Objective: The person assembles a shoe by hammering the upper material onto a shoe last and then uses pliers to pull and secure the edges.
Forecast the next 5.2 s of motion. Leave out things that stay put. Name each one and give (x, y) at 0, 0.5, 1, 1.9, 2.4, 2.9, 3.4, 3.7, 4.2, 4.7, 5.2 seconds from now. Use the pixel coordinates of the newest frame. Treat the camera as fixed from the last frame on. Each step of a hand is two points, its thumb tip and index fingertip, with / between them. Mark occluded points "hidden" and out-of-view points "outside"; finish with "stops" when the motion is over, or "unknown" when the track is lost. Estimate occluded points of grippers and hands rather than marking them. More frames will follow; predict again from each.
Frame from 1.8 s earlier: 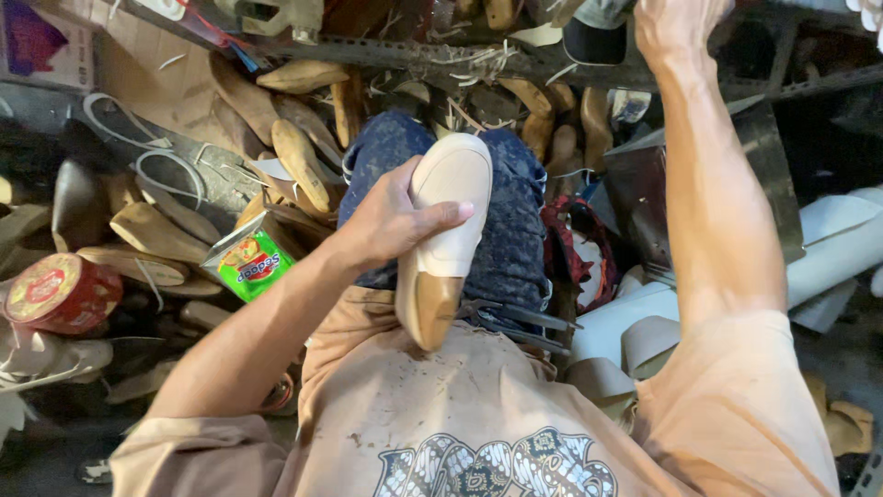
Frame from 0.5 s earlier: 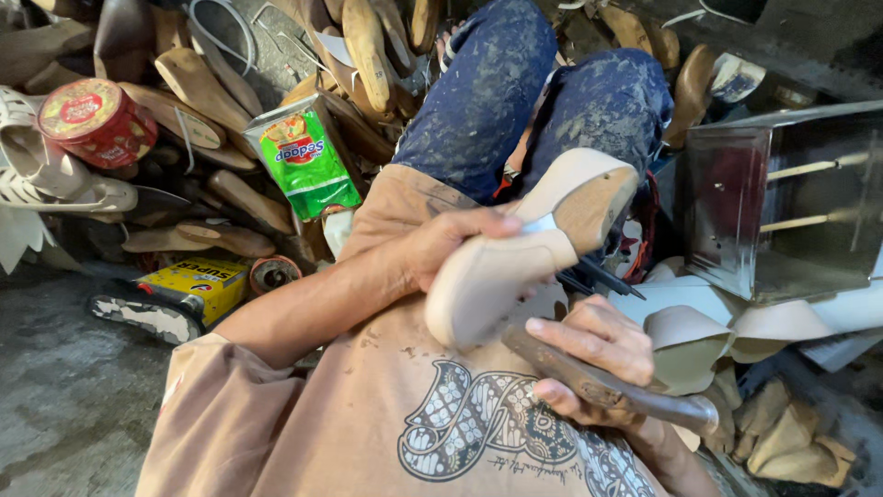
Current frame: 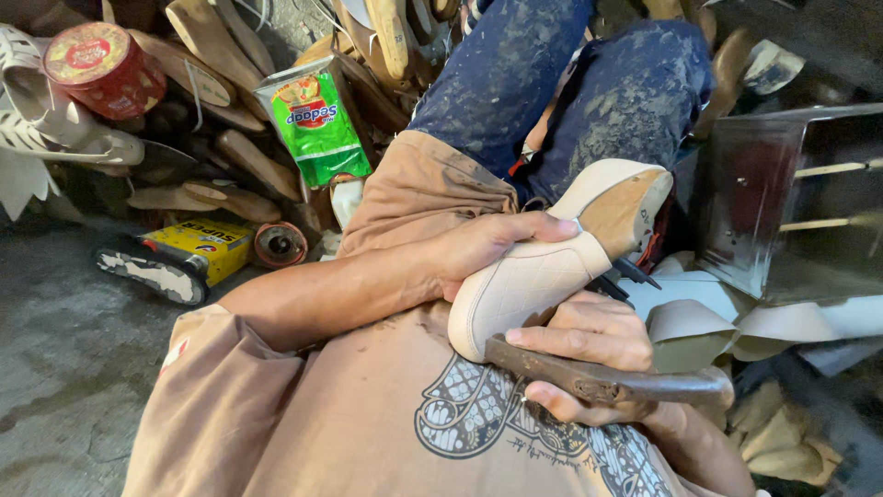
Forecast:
cream slip-on shoe on a wooden last: (555, 260) (560, 277) (559, 281) (561, 289) (577, 256) (599, 100) (586, 101) (573, 97) (574, 94) (576, 98) (570, 103)
cobbler's hammer with wooden handle: (602, 384) (604, 400) (608, 400) (593, 403) (708, 355) (704, 249) (787, 214) (792, 181) (787, 164) (706, 195) (688, 107)
left hand: (566, 236)/(575, 288) (590, 259)/(590, 285) (585, 264)/(595, 280) (587, 276)/(590, 293) (593, 240)/(591, 254) (568, 208)/(589, 177) (578, 158)/(576, 89) (574, 156)/(571, 87) (587, 144)/(569, 81) (587, 146)/(570, 89) (583, 155)/(565, 103)
right hand: (534, 396)/(513, 345) (527, 404)/(515, 357) (537, 397)/(533, 354) (518, 396)/(534, 384) (698, 418)/(633, 371) (685, 258)/(698, 266) (751, 224)/(775, 199) (757, 181)/(781, 165) (749, 163)/(757, 145) (678, 198)/(680, 190) (660, 124)/(678, 114)

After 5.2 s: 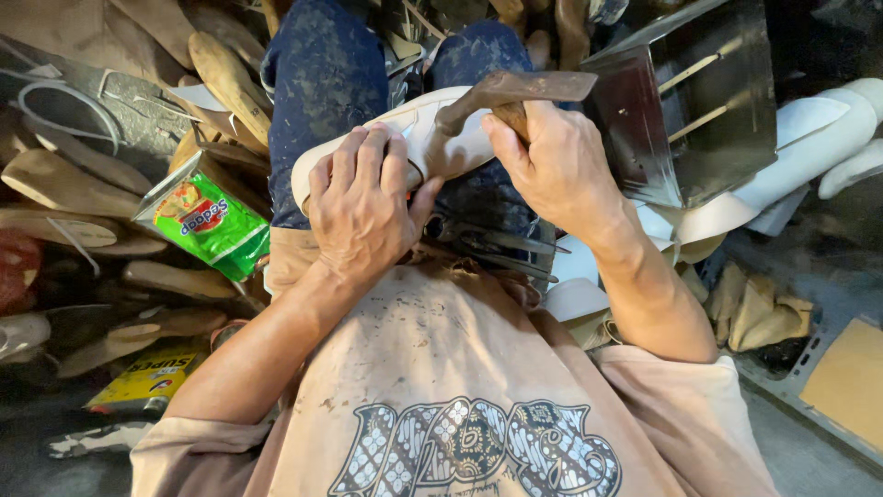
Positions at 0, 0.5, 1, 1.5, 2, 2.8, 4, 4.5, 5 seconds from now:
cream slip-on shoe on a wooden last: (407, 141) (405, 125) (412, 126) (404, 143) (336, 93) (387, 139) (383, 137) (382, 139) (379, 130)
cobbler's hammer with wooden handle: (510, 105) (522, 164) (544, 165) outside outside hidden hidden hidden hidden
left hand: (440, 183)/(399, 145) (407, 131)/(375, 132) (428, 148)/(395, 143) (449, 255)/(445, 245) (260, 116)/(358, 15) (320, 120)/(403, 99) (329, 114)/(402, 106) (345, 111)/(403, 103) (319, 107)/(407, 98)
right hand: (493, 131)/(507, 112) (494, 201)/(512, 203) (528, 169)/(542, 176) outside outside (429, 233)/(449, 174) (411, 208)/(420, 164) (364, 224)/(402, 159) (472, 200)/(489, 133)

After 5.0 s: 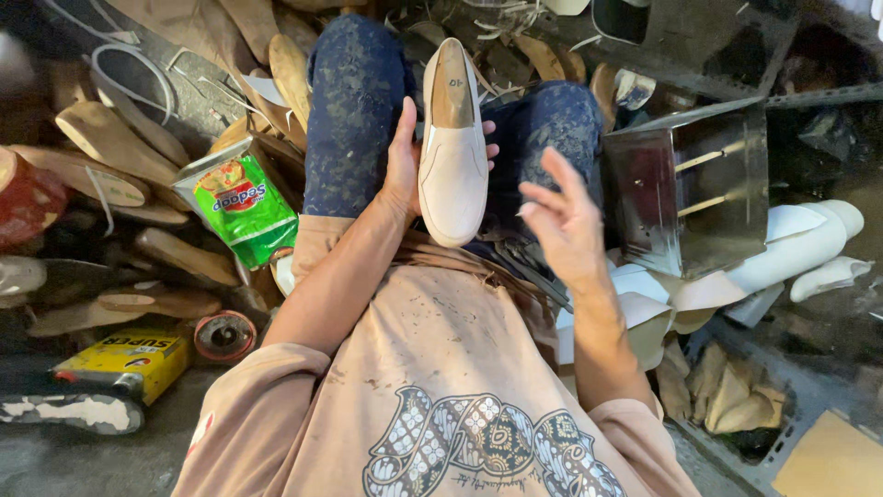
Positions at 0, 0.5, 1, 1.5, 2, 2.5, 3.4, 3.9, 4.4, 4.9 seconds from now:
cream slip-on shoe on a wooden last: (453, 142) (466, 164) (473, 170) (473, 157) (473, 147) (468, 137) (457, 131) (465, 115) (525, 106) (502, 104)
left hand: (408, 111)/(483, 120) (440, 134)/(500, 141) (435, 142)/(505, 141) (427, 117)/(506, 124) (417, 106)/(505, 120) (411, 100)/(492, 107) (405, 97)/(486, 116) (451, 109)/(491, 88) (531, 190)/(524, 155) (527, 160)/(523, 89)
right hand: (528, 216)/(553, 161) (573, 176)/(572, 145) (573, 174)/(586, 144) (577, 171)/(581, 148) (572, 167)/(571, 152) (573, 165)/(572, 151) (573, 167)/(574, 153) (635, 139)/(634, 127) unknown

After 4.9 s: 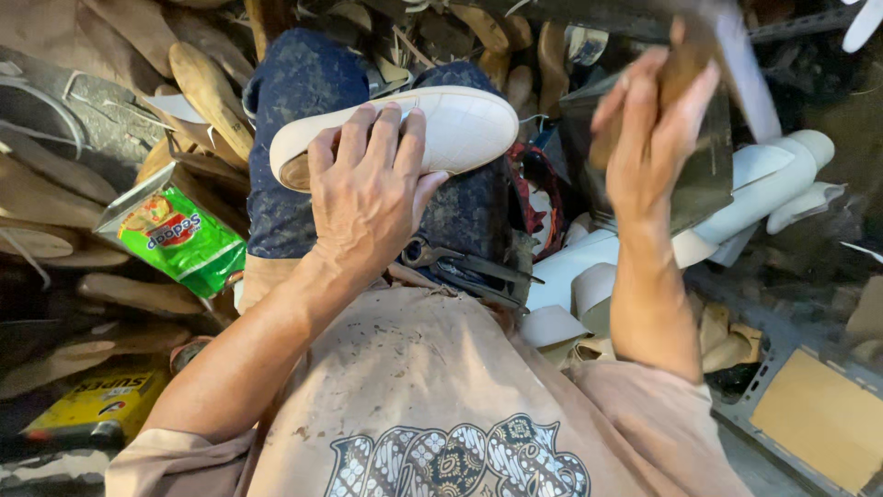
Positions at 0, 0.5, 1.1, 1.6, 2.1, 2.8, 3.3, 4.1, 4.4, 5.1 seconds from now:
cream slip-on shoe on a wooden last: (396, 135) (406, 131) (402, 131) (407, 135) (361, 84) (249, 132) (251, 120) (224, 60) (199, 59) (213, 99)
cobbler's hammer with wooden handle: (683, 69) (531, 216) (522, 222) (667, 55) outside outside stops
dark metal pincer pliers: (462, 271) (462, 271) (462, 271) (462, 271) (462, 271) (468, 255) (415, 243) outside outside (451, 183)
left hand: (441, 185)/(414, 117) (448, 179)/(418, 112) (444, 179)/(417, 114) (442, 269)/(448, 253) (439, 127)/(429, 47) (268, 100)/outside (261, 90)/(235, 4) outside (150, 18)/outside (93, 57)/outside
right hand: (646, 80)/(665, 64) (519, 234)/(531, 208) (507, 232)/(515, 211) (651, 71)/(673, 55) (585, 24)/outside (458, 291)/(464, 294) (420, 270)/(394, 250) outside outside (465, 211)/(443, 189)

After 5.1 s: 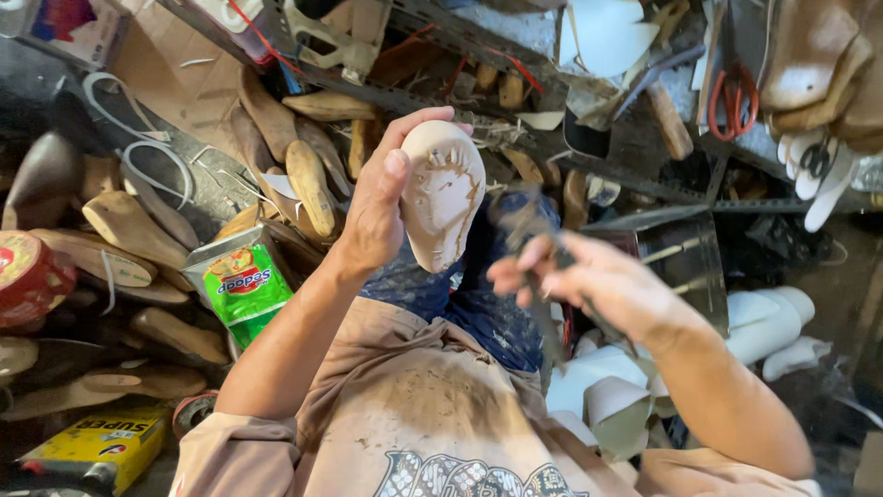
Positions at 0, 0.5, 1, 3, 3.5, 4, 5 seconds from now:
cream slip-on shoe on a wooden last: (441, 193) (504, 230) (438, 204) hidden outside stops
dark metal pincer pliers: (541, 269) (568, 324) (680, 57) hidden hidden hidden hidden
left hand: (400, 164)/(448, 116) (488, 241)/(521, 184) (453, 206)/(444, 146) (457, 241)/(462, 198) (460, 243)/(464, 205) (326, 207)/(321, 180) (488, 239)/(496, 206)
right hand: (553, 289)/(537, 272) (568, 347)/(539, 328) (646, 93)/(629, 95) unknown

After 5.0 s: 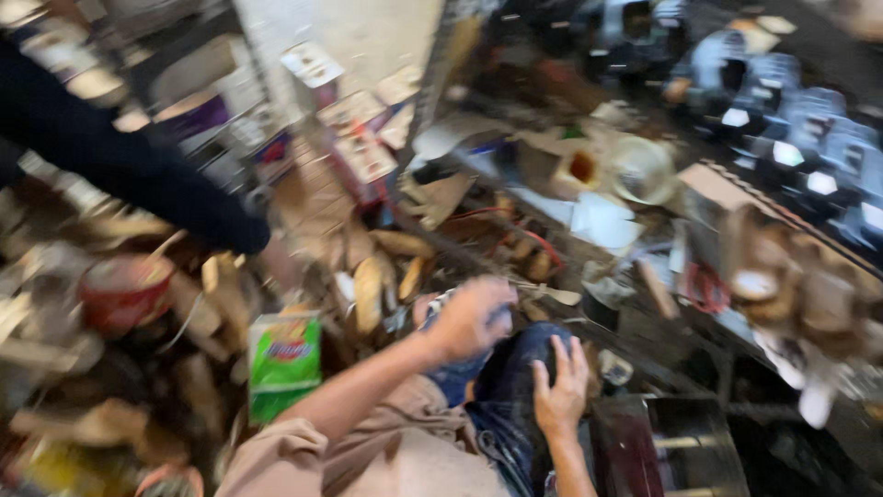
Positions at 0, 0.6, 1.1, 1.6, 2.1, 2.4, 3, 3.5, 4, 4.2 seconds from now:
bare wooden shoe last marked 40: hidden hidden (549, 195) (518, 322) (526, 331) (526, 329) (525, 329) stops
left hand: (508, 324)/(518, 300) outside (523, 225)/(565, 210) (478, 346)/(504, 296) (487, 343)/(514, 303) (488, 342)/(512, 300) (486, 342)/(511, 301) (483, 339)/(507, 298) stops

